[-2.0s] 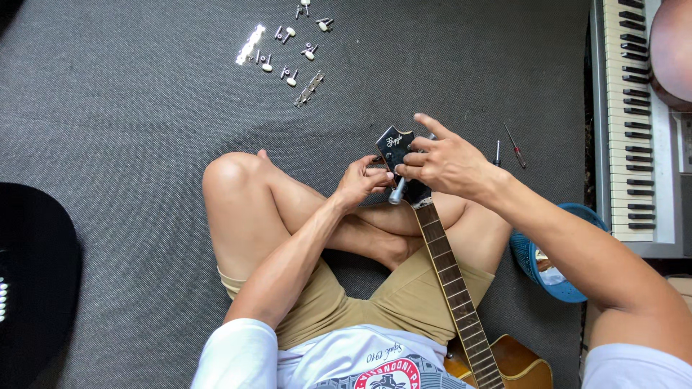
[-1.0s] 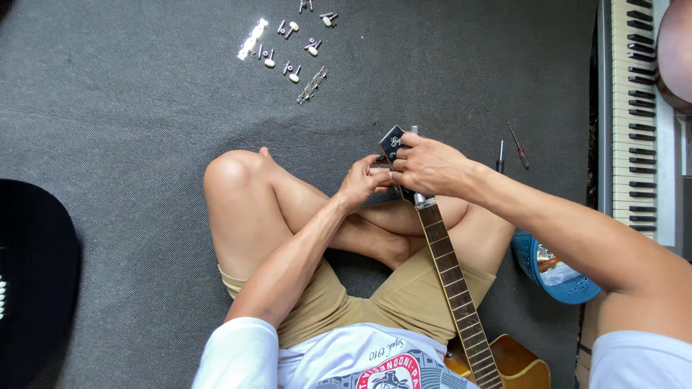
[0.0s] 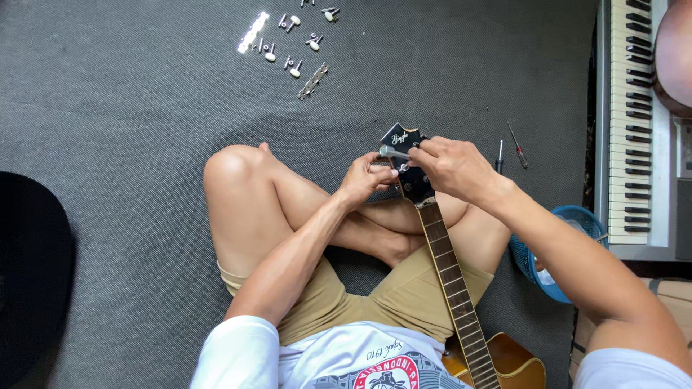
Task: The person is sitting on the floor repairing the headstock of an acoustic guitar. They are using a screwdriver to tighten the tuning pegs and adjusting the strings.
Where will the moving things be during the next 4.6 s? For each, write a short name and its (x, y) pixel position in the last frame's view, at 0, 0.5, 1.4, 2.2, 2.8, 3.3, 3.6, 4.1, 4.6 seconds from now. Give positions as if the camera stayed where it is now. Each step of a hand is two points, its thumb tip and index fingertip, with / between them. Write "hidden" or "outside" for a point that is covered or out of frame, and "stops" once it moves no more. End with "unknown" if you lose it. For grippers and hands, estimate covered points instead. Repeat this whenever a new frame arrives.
silver three-way socket wrench: (409, 158) (405, 171) (413, 153) (424, 152) (406, 168) (403, 174) (410, 150) (403, 168) (403, 169)
right hand: (416, 158)/(417, 158) (416, 166)/(408, 166) (419, 161)/(422, 159) (436, 154)/(430, 149) (419, 166)/(417, 169) (415, 166)/(409, 169) (421, 156)/(419, 154) (409, 164)/(418, 166) (406, 164)/(416, 166)

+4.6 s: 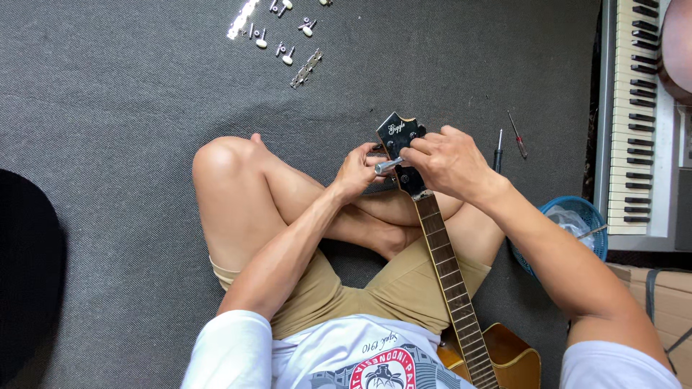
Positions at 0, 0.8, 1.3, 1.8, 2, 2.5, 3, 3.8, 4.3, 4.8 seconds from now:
silver three-way socket wrench: (399, 162) (390, 161) (418, 153) (403, 170) (407, 175) (397, 166) (394, 162) stops
right hand: (402, 157)/(412, 159) (404, 159)/(409, 168) (416, 149)/(420, 149) (404, 155)/(409, 158) (417, 157)/(395, 158) (408, 163)/(399, 157) (404, 157)/(413, 159) (419, 169)/(417, 163) (404, 162)/(406, 154) (406, 161)/(410, 163)

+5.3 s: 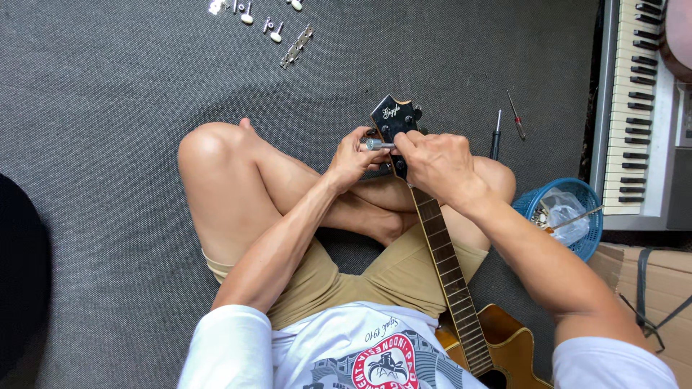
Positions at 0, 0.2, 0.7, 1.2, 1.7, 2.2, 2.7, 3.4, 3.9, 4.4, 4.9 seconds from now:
silver three-way socket wrench: (387, 145) (387, 141) (401, 129) (394, 148) (393, 158) (393, 159) (393, 153) (400, 158) (393, 152) (397, 148) (418, 119)
acoustic guitar with black headstock: (451, 277) (451, 277) (450, 280) (452, 276) (449, 273) (450, 273) (449, 269) stops
right hand: (406, 149)/(406, 151) (410, 151)/(405, 150) (410, 138)/(415, 139) (405, 144)/(414, 143) (401, 146)/(408, 146) (393, 148)/(397, 137) (399, 144)/(408, 141) (409, 144)/(408, 140) (402, 141)/(408, 140) (410, 140)/(412, 142) (429, 134)/(428, 135)

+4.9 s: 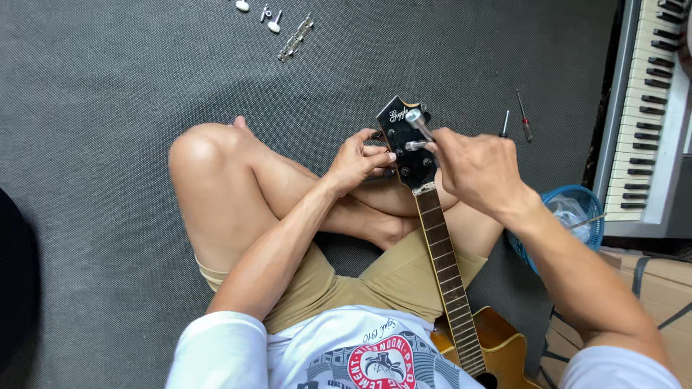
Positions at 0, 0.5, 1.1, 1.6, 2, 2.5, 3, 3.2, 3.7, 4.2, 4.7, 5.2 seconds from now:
silver three-way socket wrench: (425, 132) (409, 135) (395, 143) (417, 142) (420, 161) (409, 168) (403, 163) (410, 166) (401, 170) (401, 168) (407, 166) (403, 161)
right hand: (437, 149)/(435, 149) (414, 150)/(420, 147) (403, 158)/(411, 163) (428, 150)/(433, 140) (435, 146)/(421, 153) (420, 150)/(410, 158) (409, 150)/(415, 153) (416, 152)/(419, 156) (411, 158)/(410, 151) (415, 155)/(416, 151) (416, 162)/(419, 154) (416, 163)/(422, 157)

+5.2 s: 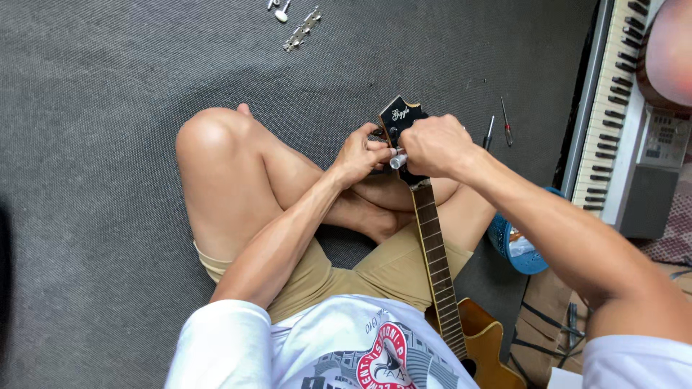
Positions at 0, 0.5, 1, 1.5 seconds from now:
silver three-way socket wrench: (403, 159) (405, 170) (397, 167) (417, 143)

